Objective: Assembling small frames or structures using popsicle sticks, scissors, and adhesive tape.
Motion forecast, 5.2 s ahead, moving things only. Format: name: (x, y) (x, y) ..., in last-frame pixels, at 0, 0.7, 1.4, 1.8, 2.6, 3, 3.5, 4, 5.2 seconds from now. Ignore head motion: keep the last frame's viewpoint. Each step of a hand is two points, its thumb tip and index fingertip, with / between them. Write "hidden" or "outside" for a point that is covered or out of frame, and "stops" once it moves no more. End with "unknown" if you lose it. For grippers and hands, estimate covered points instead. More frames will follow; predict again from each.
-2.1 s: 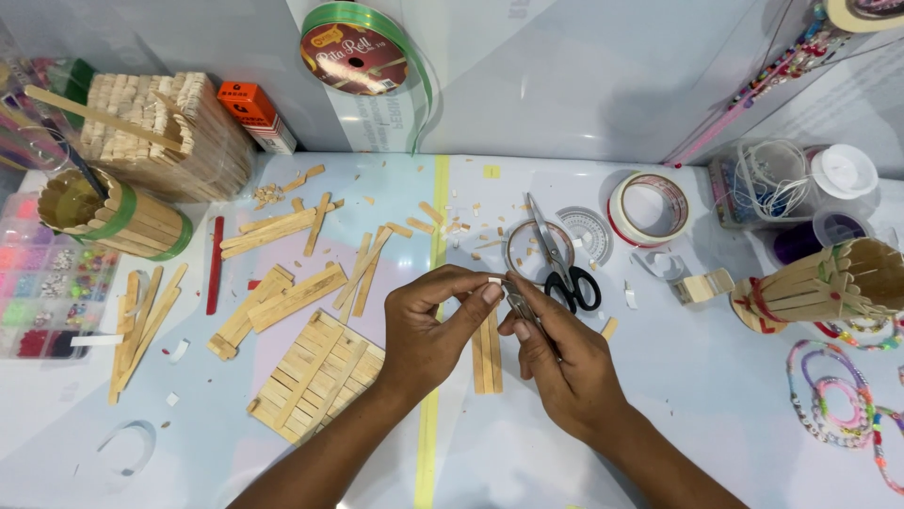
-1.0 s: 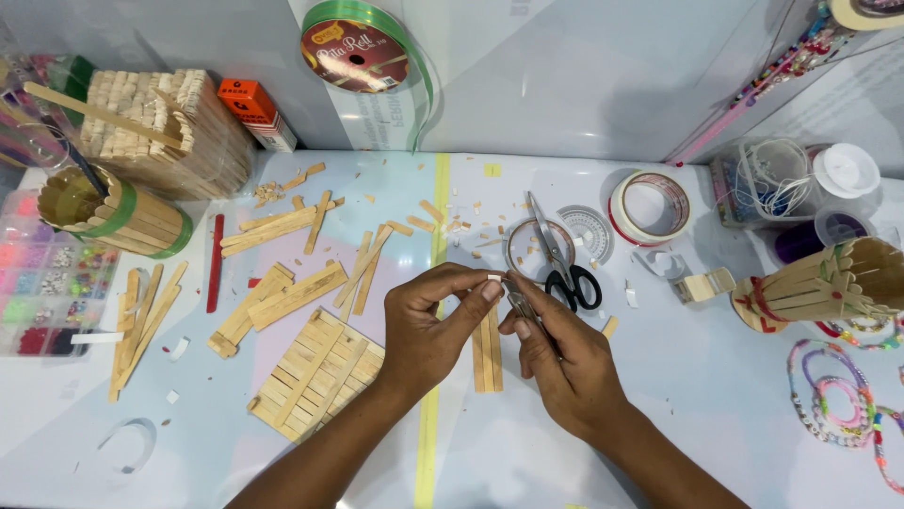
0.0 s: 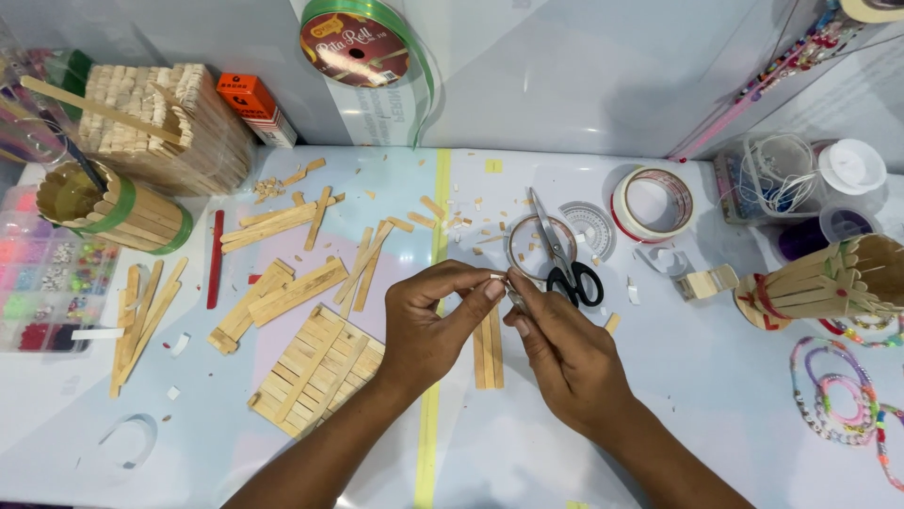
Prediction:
yellow utility knife: (521, 307) (520, 305) (518, 308) (522, 306) (525, 303) (524, 299) (563, 271) (535, 296) (562, 303)
left hand: (499, 287)/(506, 281) (496, 286)/(506, 276) (495, 289)/(505, 280) (499, 289)/(501, 277) (499, 289)/(502, 280) (499, 288)/(501, 282) (504, 292)/(512, 285) (496, 289)/(500, 257) (494, 283)/(504, 270)
right hand: (524, 328)/(520, 273) (528, 332)/(522, 278) (527, 339)/(521, 286) (529, 330)/(520, 280) (527, 327)/(522, 277) (529, 320)/(525, 273) (572, 289)/(560, 247) (543, 305)/(523, 277) (540, 308)/(513, 294)

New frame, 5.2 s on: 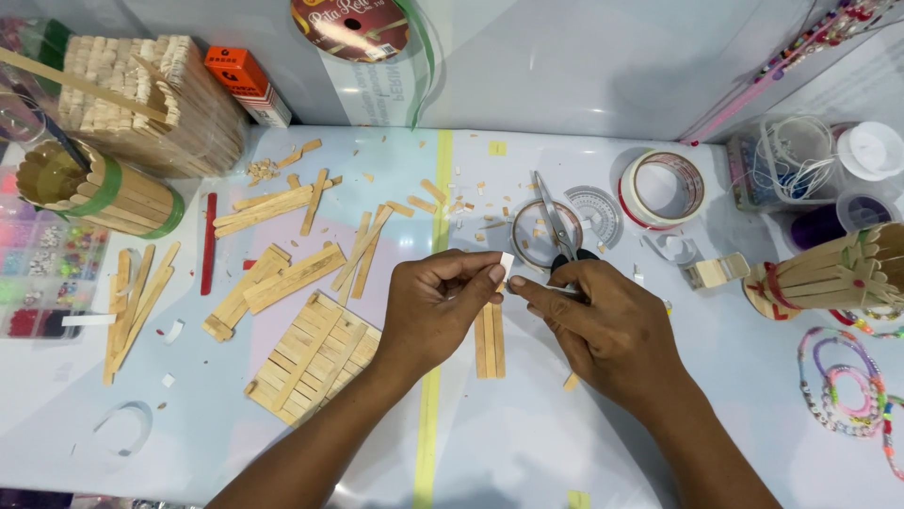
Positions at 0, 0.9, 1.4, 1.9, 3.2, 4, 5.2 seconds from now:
yellow utility knife: (568, 294) (566, 296) (566, 295) (568, 292) (559, 290) (539, 276) (538, 278)
left hand: (497, 272)/(507, 258) (495, 273)/(505, 258) (495, 280)/(506, 256) (492, 292)/(510, 259) stops

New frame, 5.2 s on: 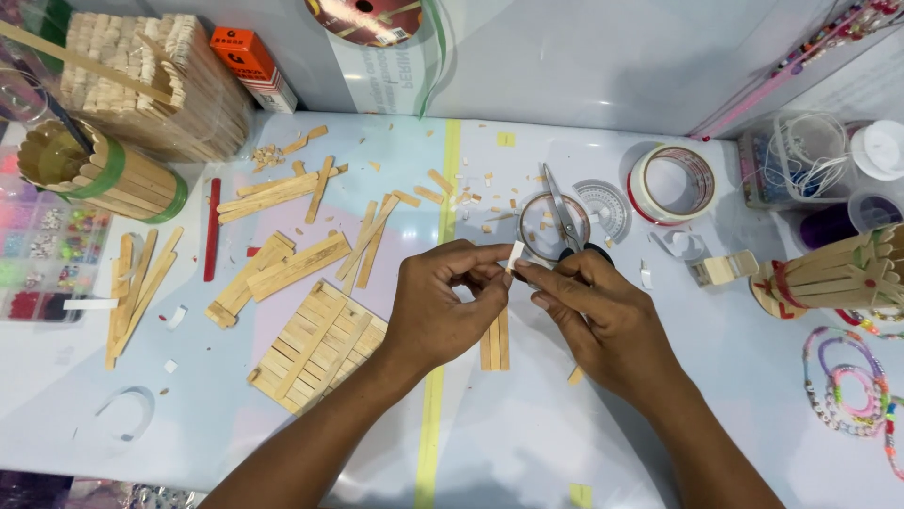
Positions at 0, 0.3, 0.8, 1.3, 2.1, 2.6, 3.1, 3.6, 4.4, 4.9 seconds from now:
yellow utility knife: (548, 270) (548, 271) (547, 270) (546, 265) (542, 277) (547, 263) (578, 264) (650, 255) (605, 259) (607, 256)
short popsicle stick piece: (510, 267) (510, 268) (511, 266) (511, 268) (510, 266) (513, 264) (500, 244) (474, 221) (493, 258) (524, 294)
left hand: (501, 279)/(515, 249) (502, 280)/(514, 248) (502, 280)/(514, 248) (499, 278)/(513, 248) (502, 280)/(514, 240) (499, 278)/(509, 229) (483, 263)/(494, 227) (454, 238)/(471, 217) (462, 263)/(482, 232) (501, 286)/(534, 238)
right hand: (543, 296)/(520, 268) (544, 295)/(520, 269) (545, 291)/(522, 269) (547, 292)/(526, 265) (540, 293)/(522, 264) (553, 286)/(531, 260) (584, 270)/(567, 238) (658, 268)/(645, 242) (604, 265)/(609, 245) (539, 288)/(527, 304)

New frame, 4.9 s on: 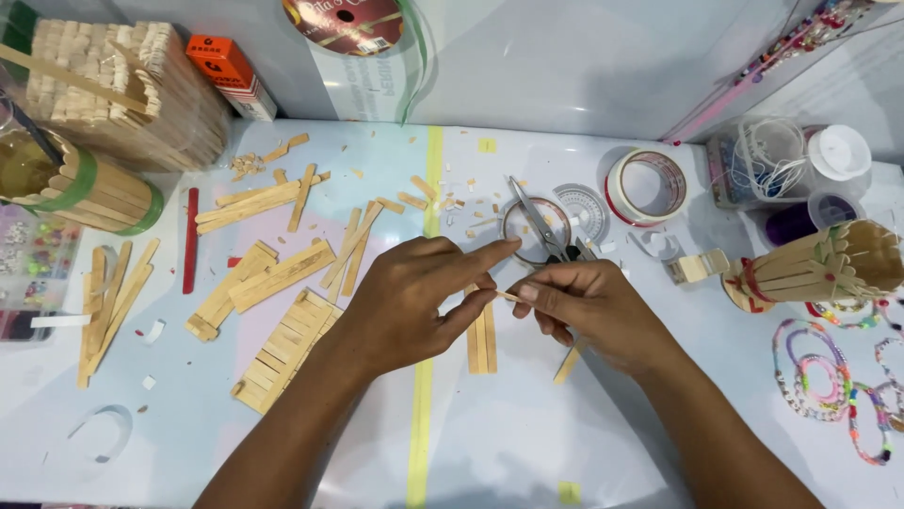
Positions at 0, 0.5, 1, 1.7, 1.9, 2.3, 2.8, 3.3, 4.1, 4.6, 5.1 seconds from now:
short popsicle stick piece: (508, 296) (513, 306) (521, 309) (548, 303) (550, 298) (553, 289) hidden hidden hidden hidden (500, 331)
row of side-by-side popsicle sticks: (482, 332) (482, 332) (482, 332) (482, 332) (482, 332) (482, 332) (478, 316) (479, 311) (481, 309) (483, 305) (486, 301)
left hand: (486, 288)/(517, 241) (497, 294)/(531, 264) (496, 301)/(508, 230) (530, 308)/(530, 224) (526, 305)/(529, 235) (521, 289)/(528, 245) (463, 333)/(476, 317) (473, 346)/(475, 313) (469, 345)/(477, 324) (474, 350)/(488, 318) (475, 352)/(490, 318)
right hand: (523, 289)/(511, 306) (526, 314)/(514, 319) (555, 287)/(525, 299) (536, 313)/(532, 287) (536, 308)/(531, 285) (541, 304)/(535, 280) (507, 350)/(494, 343) (499, 355)/(496, 345) (502, 349)/(494, 343) (503, 354)/(497, 341) (507, 347)/(502, 334)

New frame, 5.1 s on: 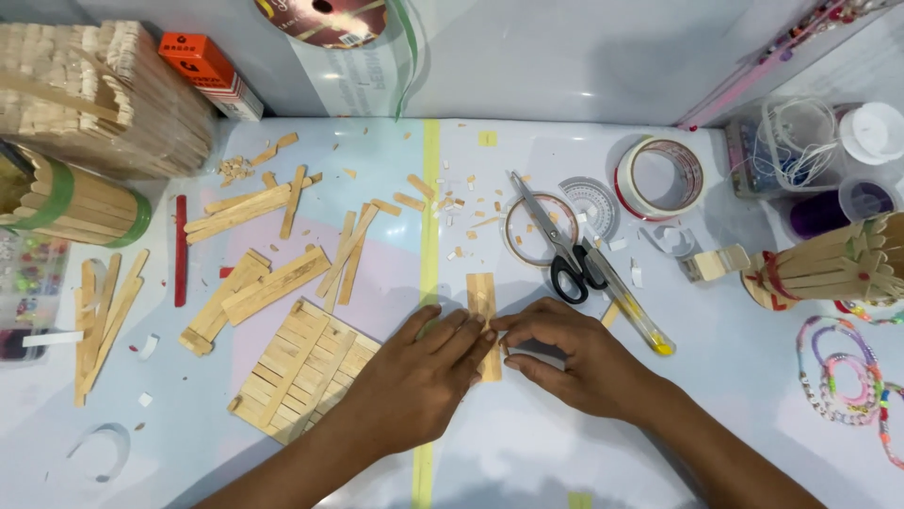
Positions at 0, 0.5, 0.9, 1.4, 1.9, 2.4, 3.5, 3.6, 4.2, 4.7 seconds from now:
short popsicle stick piece: (503, 344) (501, 337) (515, 333) (502, 306) (488, 277) stops
row of side-by-side popsicle sticks: (484, 325) (474, 327) (468, 328) (461, 329) (472, 312) (484, 310) stops
left hand: (477, 367)/(492, 331) (474, 369)/(488, 331) (476, 368)/(485, 333) (459, 374)/(477, 337) (464, 359)/(481, 323) (462, 361)/(490, 324) (473, 359)/(492, 330) stops
right hand: (511, 361)/(505, 347) (517, 354)/(504, 339) (529, 349)/(515, 337) (506, 332)/(495, 315) (501, 286)/(497, 275) (498, 279)/(486, 266) (497, 283)/(490, 275) stops

